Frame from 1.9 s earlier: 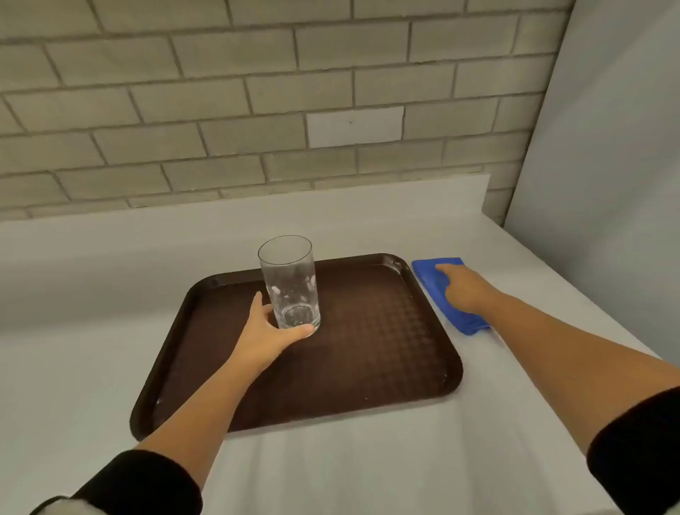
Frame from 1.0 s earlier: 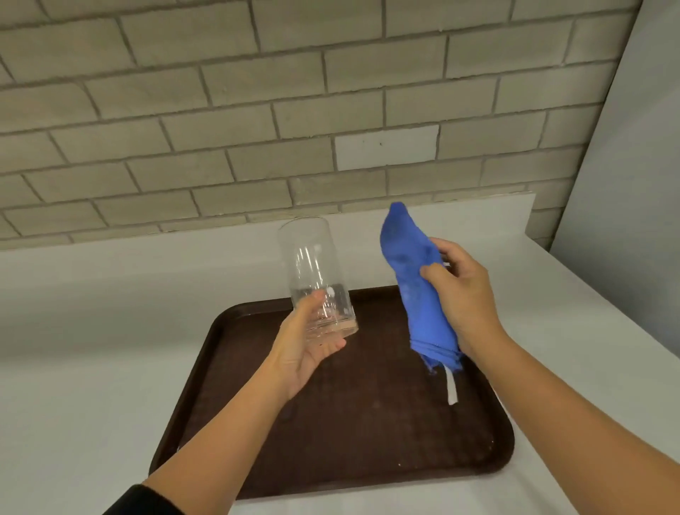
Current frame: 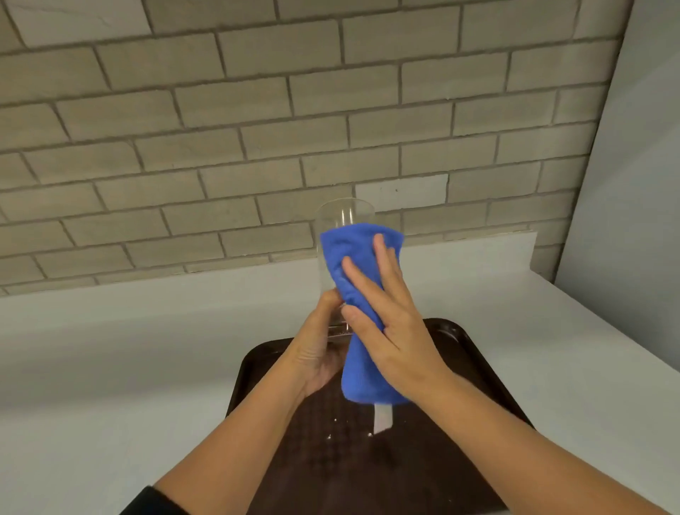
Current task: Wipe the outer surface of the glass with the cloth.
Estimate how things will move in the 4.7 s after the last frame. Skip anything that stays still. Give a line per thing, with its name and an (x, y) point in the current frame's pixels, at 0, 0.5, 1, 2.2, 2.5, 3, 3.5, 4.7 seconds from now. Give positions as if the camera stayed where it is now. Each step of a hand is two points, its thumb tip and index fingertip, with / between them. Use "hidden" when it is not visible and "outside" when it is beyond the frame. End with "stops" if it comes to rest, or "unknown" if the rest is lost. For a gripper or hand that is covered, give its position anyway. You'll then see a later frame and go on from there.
clear drinking glass: (342, 265) (364, 270) (394, 230) (347, 227) (355, 218) (393, 222) (342, 213) (337, 242)
blue cloth: (364, 310) (397, 281) (406, 292) (382, 282) (389, 230) (397, 289) (370, 284) (350, 279)
left hand: (356, 290)/(380, 290) (378, 299)/(398, 300) (402, 250)/(361, 231) (373, 256)/(393, 255) (380, 254)/(395, 251) (401, 249)/(366, 229) (380, 246)/(314, 216) (363, 288)/(369, 262)
right hand: (339, 306)/(341, 252) (395, 235)/(386, 229) (419, 240)/(389, 246) (367, 248)/(368, 204) (384, 184)/(380, 158) (411, 237)/(374, 242) (388, 227)/(357, 234) (354, 255)/(338, 224)

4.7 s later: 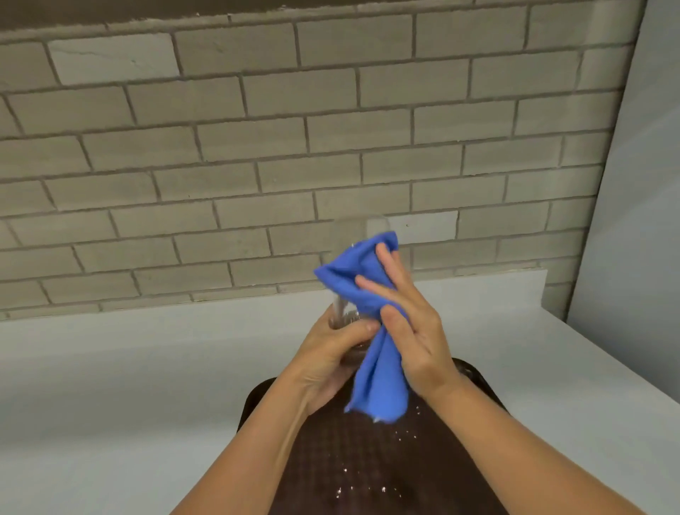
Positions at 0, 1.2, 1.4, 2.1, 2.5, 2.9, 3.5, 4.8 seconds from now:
clear drinking glass: (357, 282) (338, 279) (332, 283) (367, 289) (342, 272) (335, 289) (339, 291) (341, 282)
blue cloth: (374, 324) (377, 288) (367, 331) (376, 363) (361, 351) (360, 292) (364, 292) (365, 293)
left hand: (385, 333)/(389, 303) (349, 324)/(368, 290) (342, 325)/(361, 287) (382, 309)/(326, 259) (363, 277)/(319, 262) (353, 298)/(374, 292) (358, 304)/(382, 297) (365, 287)/(387, 290)
right hand: (377, 298)/(360, 265) (368, 250)/(362, 238) (357, 289)/(358, 257) (403, 307)/(366, 317) (374, 309)/(366, 277) (339, 255)/(350, 208) (357, 255)/(369, 212) (356, 256)/(369, 209)

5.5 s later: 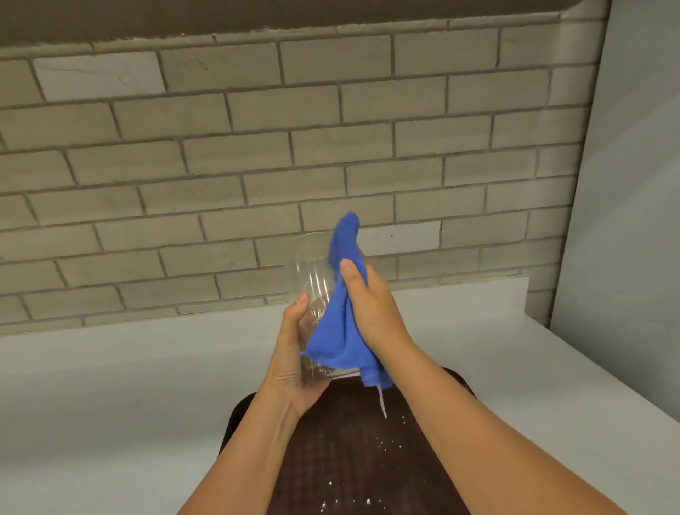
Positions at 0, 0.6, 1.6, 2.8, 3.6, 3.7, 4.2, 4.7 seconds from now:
clear drinking glass: (316, 303) (347, 289) (316, 279) (326, 289) (335, 302) (327, 300) (335, 299) (309, 290)
blue cloth: (342, 310) (362, 368) (337, 343) (351, 383) (356, 280) (356, 302) (354, 276) (338, 373)
left hand: (321, 296)/(355, 297) (341, 276)/(308, 255) (337, 291)/(358, 295) (347, 297)/(319, 264) (351, 305)/(361, 289) (336, 297)/(351, 284) (343, 297)/(362, 288) (309, 289)/(348, 292)
right hand: (341, 259)/(330, 248) (373, 305)/(346, 310) (342, 279)/(327, 278) (357, 317)/(335, 319) (346, 232)/(334, 219) (351, 251)/(334, 250) (346, 219)/(331, 211) (345, 330)/(348, 288)

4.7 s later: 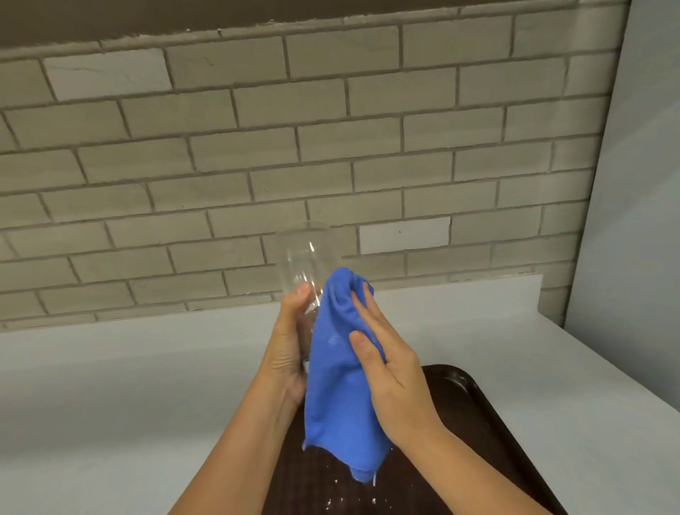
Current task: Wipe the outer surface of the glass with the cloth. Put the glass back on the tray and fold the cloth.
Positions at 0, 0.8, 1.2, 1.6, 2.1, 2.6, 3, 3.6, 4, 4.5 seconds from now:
clear drinking glass: (312, 289) (358, 410) stops
blue cloth: (342, 374) (500, 336) (498, 354) (475, 356) (478, 340) (482, 383) (489, 399) (597, 404) (572, 459) (551, 450)
left hand: (312, 288)/(353, 290) (383, 428)/(349, 387) (387, 436)/(348, 387) (470, 336)/(454, 299) (471, 287)/(476, 286) (461, 301)/(481, 311) (451, 308)/(476, 313) (559, 359)/(565, 363) (512, 382)/(513, 392) (499, 378)/(495, 381)
right hand: (349, 330)/(352, 287) (524, 292)/(503, 293) (520, 309)/(491, 318) (489, 308)/(467, 305) (510, 307)/(520, 277) (508, 315)/(544, 333) (524, 308)/(515, 321) (595, 333)/(611, 348) (538, 373)/(544, 376) (521, 376)/(528, 374)

